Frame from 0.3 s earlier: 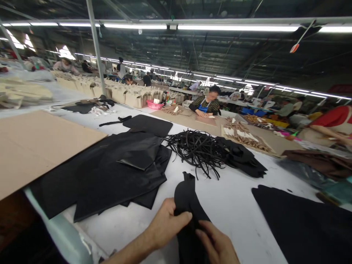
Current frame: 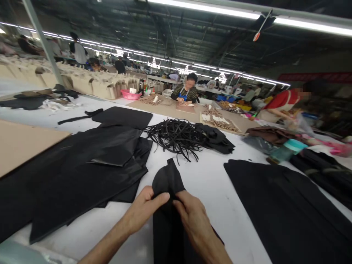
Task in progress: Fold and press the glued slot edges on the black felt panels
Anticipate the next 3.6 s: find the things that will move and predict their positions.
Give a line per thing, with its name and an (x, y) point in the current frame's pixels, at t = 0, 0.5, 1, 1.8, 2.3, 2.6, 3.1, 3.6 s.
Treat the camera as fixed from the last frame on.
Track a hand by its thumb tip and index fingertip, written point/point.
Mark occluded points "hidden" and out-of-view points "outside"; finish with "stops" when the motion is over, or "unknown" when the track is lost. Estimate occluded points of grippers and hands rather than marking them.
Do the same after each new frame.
black felt panel with slot: (169, 216) (177, 218) (185, 238) outside outside (181, 260) (179, 257) (180, 253)
left hand: (169, 195)/(169, 204) (137, 179)/(136, 182) (155, 189)/(157, 176) outside/(171, 262) outside/(135, 256) outside/(131, 246) (150, 204)/(155, 200) (153, 200)/(153, 204)
right hand: (176, 200)/(176, 207) (232, 197)/(229, 203) (239, 218)/(243, 207) outside outside unknown

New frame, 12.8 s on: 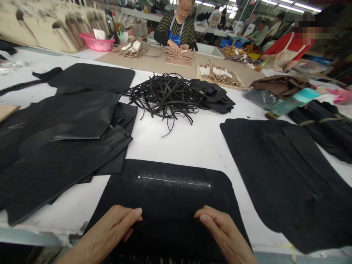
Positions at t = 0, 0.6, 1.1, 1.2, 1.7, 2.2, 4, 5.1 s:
thin black strip: (168, 219) (170, 201) (172, 194) (172, 193) (172, 192) (173, 186) stops
right hand: (200, 214)/(195, 223) (203, 199)/(204, 204) (203, 196)/(207, 206) (203, 196)/(207, 205) (206, 194)/(207, 197) (208, 190)/(210, 199) (213, 187)/(217, 192) (208, 202)/(199, 189)

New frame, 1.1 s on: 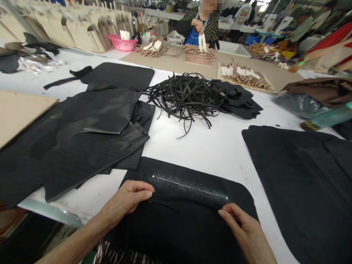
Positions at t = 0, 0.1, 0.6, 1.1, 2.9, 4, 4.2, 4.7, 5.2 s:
thin black strip: (186, 200) (186, 199) (186, 197) (188, 192) (184, 189) (186, 190) (186, 190) (189, 190) (189, 190)
thin black strip: (164, 206) (164, 206) (164, 206) (164, 206) (164, 206) (164, 206) (164, 206) (164, 206) (180, 208)
left hand: (153, 191)/(154, 192) (152, 195)/(154, 193) (148, 185)/(146, 192) (148, 178)/(145, 185) unknown
right hand: (220, 209)/(223, 220) (220, 209)/(223, 219) (224, 207)/(223, 210) (225, 202)/(226, 213) (231, 201)/(236, 207) (225, 216)/(215, 200) (224, 215)/(217, 199) (203, 219)/(198, 207) (207, 214)/(206, 224)

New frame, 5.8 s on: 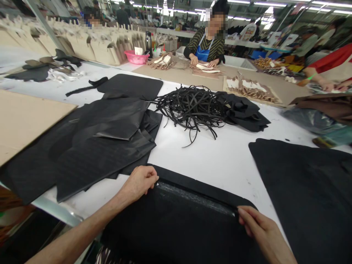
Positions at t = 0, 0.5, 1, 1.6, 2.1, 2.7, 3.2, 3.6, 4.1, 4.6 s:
thin black strip: (198, 194) (204, 182) (208, 194) (196, 195) (196, 194) (191, 192) (201, 195) (201, 194) (202, 197) hidden
left hand: (157, 176)/(155, 182) (164, 174)/(176, 168) (169, 175)/(171, 180) (158, 177)/(153, 182) (156, 177)/(153, 182) (155, 177)/(157, 175) (152, 190)/(170, 184) (160, 194)/(178, 186) (162, 196)/(178, 187) (154, 194)/(174, 185)
right hand: (238, 208)/(237, 218) (239, 217)/(238, 214) (249, 225)/(246, 213) (233, 207)/(239, 222) (234, 205)/(239, 220) (237, 207)/(239, 217) (238, 208)/(242, 219) (236, 208)/(242, 214) (233, 212)/(225, 202) (219, 213)/(209, 197)

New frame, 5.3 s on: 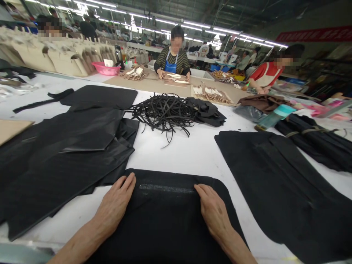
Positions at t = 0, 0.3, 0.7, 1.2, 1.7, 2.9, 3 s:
left hand: (116, 195)/(134, 178) (157, 196)/(170, 185) (139, 191)/(154, 183) (168, 229)/(184, 219) (173, 242)/(184, 223) (191, 199)/(192, 204) (191, 199)/(193, 204)
right hand: (205, 195)/(195, 185) (182, 194)/(174, 185) (214, 197)/(204, 188) (193, 180)/(187, 175) (177, 175)/(178, 177) (214, 185)/(211, 181) (214, 183)/(210, 181)

